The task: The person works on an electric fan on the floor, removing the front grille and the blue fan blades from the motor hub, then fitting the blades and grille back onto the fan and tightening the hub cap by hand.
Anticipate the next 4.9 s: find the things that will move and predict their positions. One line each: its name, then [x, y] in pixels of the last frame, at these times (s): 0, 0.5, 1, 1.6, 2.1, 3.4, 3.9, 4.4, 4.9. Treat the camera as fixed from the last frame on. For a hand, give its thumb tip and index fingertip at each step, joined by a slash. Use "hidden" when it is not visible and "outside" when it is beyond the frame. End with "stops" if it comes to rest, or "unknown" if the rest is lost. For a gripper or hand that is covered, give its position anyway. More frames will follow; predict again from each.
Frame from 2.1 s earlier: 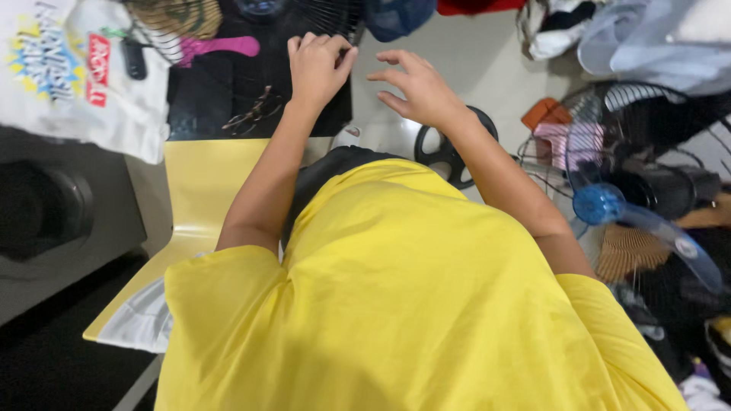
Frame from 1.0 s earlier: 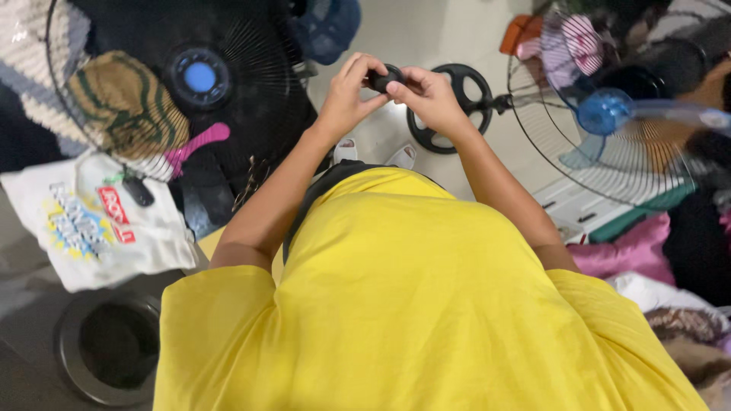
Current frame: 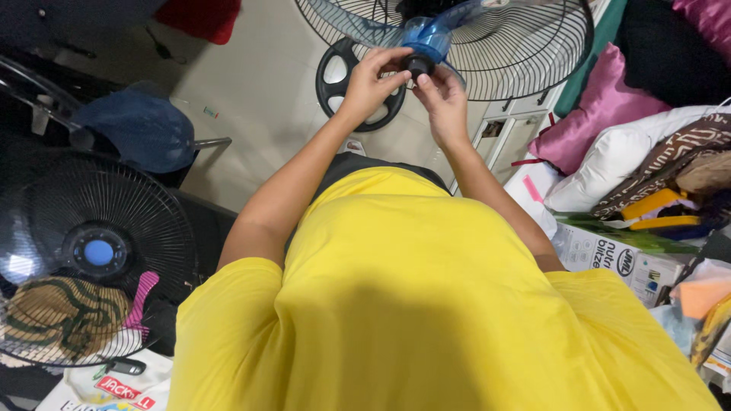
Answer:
black hub cap: [418, 65] [422, 69] [437, 73] [449, 84] [458, 85] stops
left hand: [415, 71]/[418, 42] [414, 73]/[414, 50] [421, 74]/[422, 58] [434, 71]/[454, 35] [439, 79]/[462, 36] stops
right hand: [424, 75]/[426, 64] [429, 78]/[433, 73] [434, 78]/[444, 76] [438, 80]/[458, 83] [443, 89]/[451, 85] [455, 87]/[468, 88] [459, 90]/[473, 86] [453, 87]/[467, 88] [460, 89]/[464, 89]

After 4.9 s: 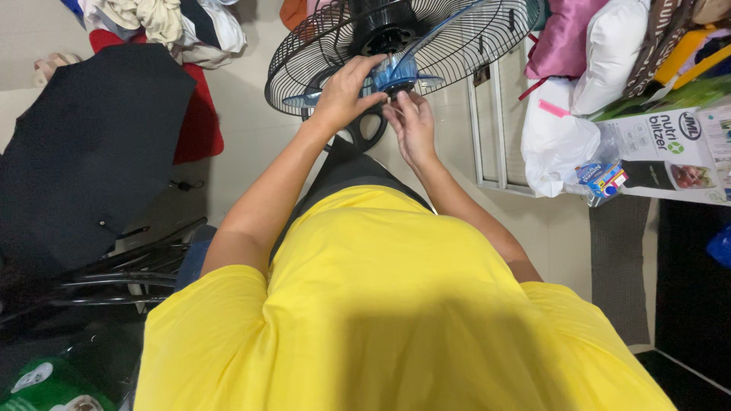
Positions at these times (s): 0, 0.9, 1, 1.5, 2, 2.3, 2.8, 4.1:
right hand: [403, 95]/[407, 90] [388, 101]/[403, 91] [388, 103]/[400, 93] [400, 93]/[403, 91] [402, 91]/[409, 89] [392, 93]/[402, 93] [401, 95]/[399, 95] [387, 101]/[405, 94]

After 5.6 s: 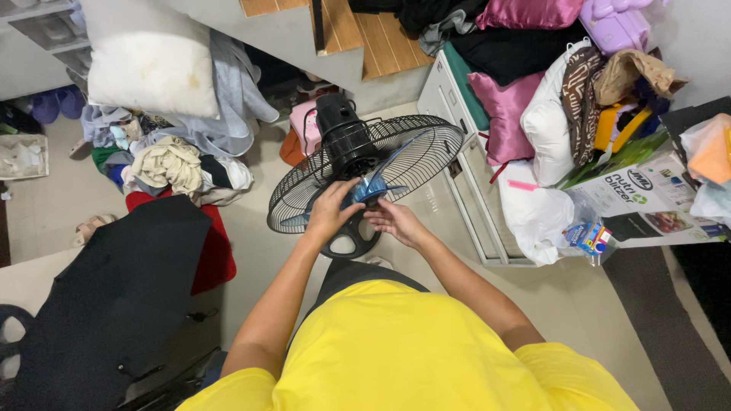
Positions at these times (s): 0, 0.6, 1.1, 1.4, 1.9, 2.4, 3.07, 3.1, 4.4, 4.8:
black hub cap: [372, 201] [373, 200] [365, 200] [363, 198] [347, 194] [316, 191] [287, 198] stops
left hand: [363, 207]/[357, 178] [360, 206]/[357, 177] [353, 207]/[350, 177] [349, 205]/[345, 175] [333, 200]/[327, 170] [299, 199]/[293, 166] [253, 212]/[243, 195] [250, 217]/[240, 202] outside outside
right hand: [383, 199]/[369, 207] [374, 199]/[369, 210] [366, 203]/[365, 213] [357, 206]/[370, 213] [345, 194]/[346, 205] [316, 190]/[320, 203] [280, 226]/[280, 219] [280, 232]/[276, 224] outside outside

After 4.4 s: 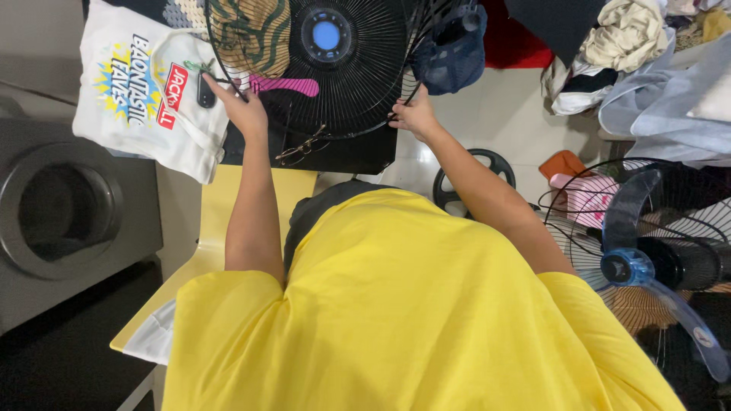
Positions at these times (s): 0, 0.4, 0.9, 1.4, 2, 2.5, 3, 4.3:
black wire front grille with blue badge: [326, 37] [322, 32] [378, 31] [387, 44] [391, 85] [512, 145] [565, 219] [643, 301]
left hand: [246, 77]/[182, 53] [230, 49]/[199, 29] outside [367, 5]/outside outside/[275, 1] unknown
right hand: [387, 103]/[410, 69] [401, 89]/[412, 65] [460, 105]/[444, 94] [457, 106]/[445, 88] [530, 104]/[504, 92] [625, 248]/[595, 231] [654, 338]/[651, 324] [647, 407]/[641, 409]

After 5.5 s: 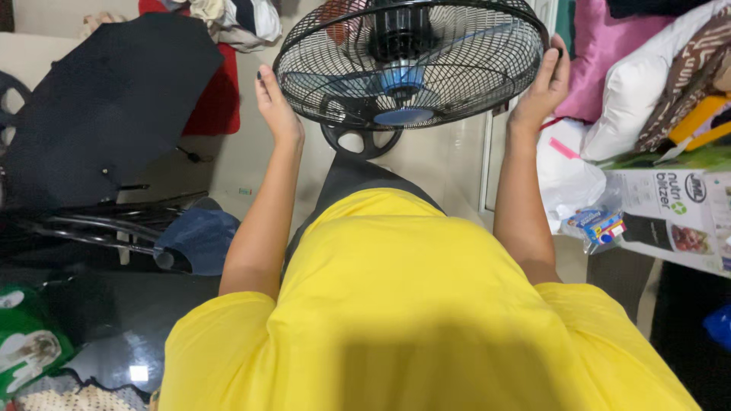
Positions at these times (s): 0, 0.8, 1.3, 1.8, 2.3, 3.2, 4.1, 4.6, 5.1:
black wire front grille with blue badge: [404, 82] [405, 81] [409, 74] [403, 71] [405, 72] [412, 65] [415, 63] [412, 62] [404, 65]
left hand: [256, 62]/[269, 54] [248, 70]/[252, 60] [247, 71]/[248, 65] [244, 67]/[250, 58] [249, 64]/[257, 57] [459, 80]/outside [464, 82]/outside [469, 76]/outside [472, 71]/outside
right hand: [556, 49]/[555, 35] [566, 70]/[565, 33] [528, 73]/[567, 30] [524, 66]/[559, 30] [526, 66]/[552, 29] [588, 13]/[536, 37] [575, 0]/[525, 33] outside/[498, 24] [531, 4]/[501, 22]

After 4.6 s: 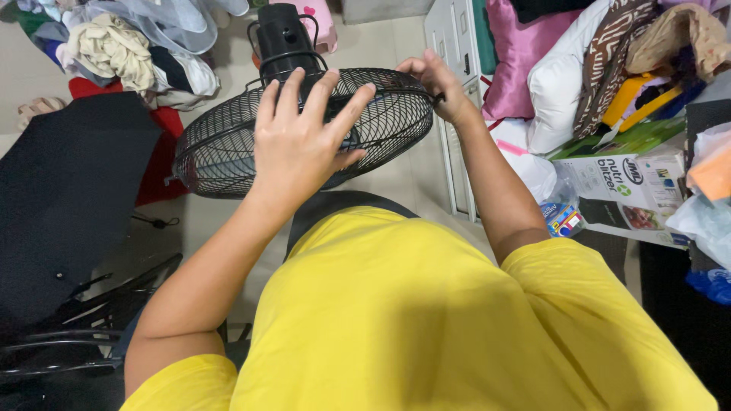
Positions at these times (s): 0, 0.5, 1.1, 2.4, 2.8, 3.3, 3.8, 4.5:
black wire front grille with blue badge: [311, 139] [305, 141] [290, 155] [275, 161] [277, 155] [276, 157] [287, 165] [310, 150]
left hand: [357, 155]/[370, 87] [359, 150]/[366, 86] [360, 149]/[342, 90] [147, 157]/[167, 156] [159, 155]/[169, 154] [158, 154]/[163, 148] [184, 181]/[161, 147] [322, 181]/[292, 124]
right hand: [427, 50]/[393, 76] [417, 56]/[397, 71] [449, 47]/[432, 41] [298, 165]/[325, 99] [297, 162]/[325, 97] [291, 163]/[318, 97] [369, 149]/[403, 88] [389, 123]/[362, 134]

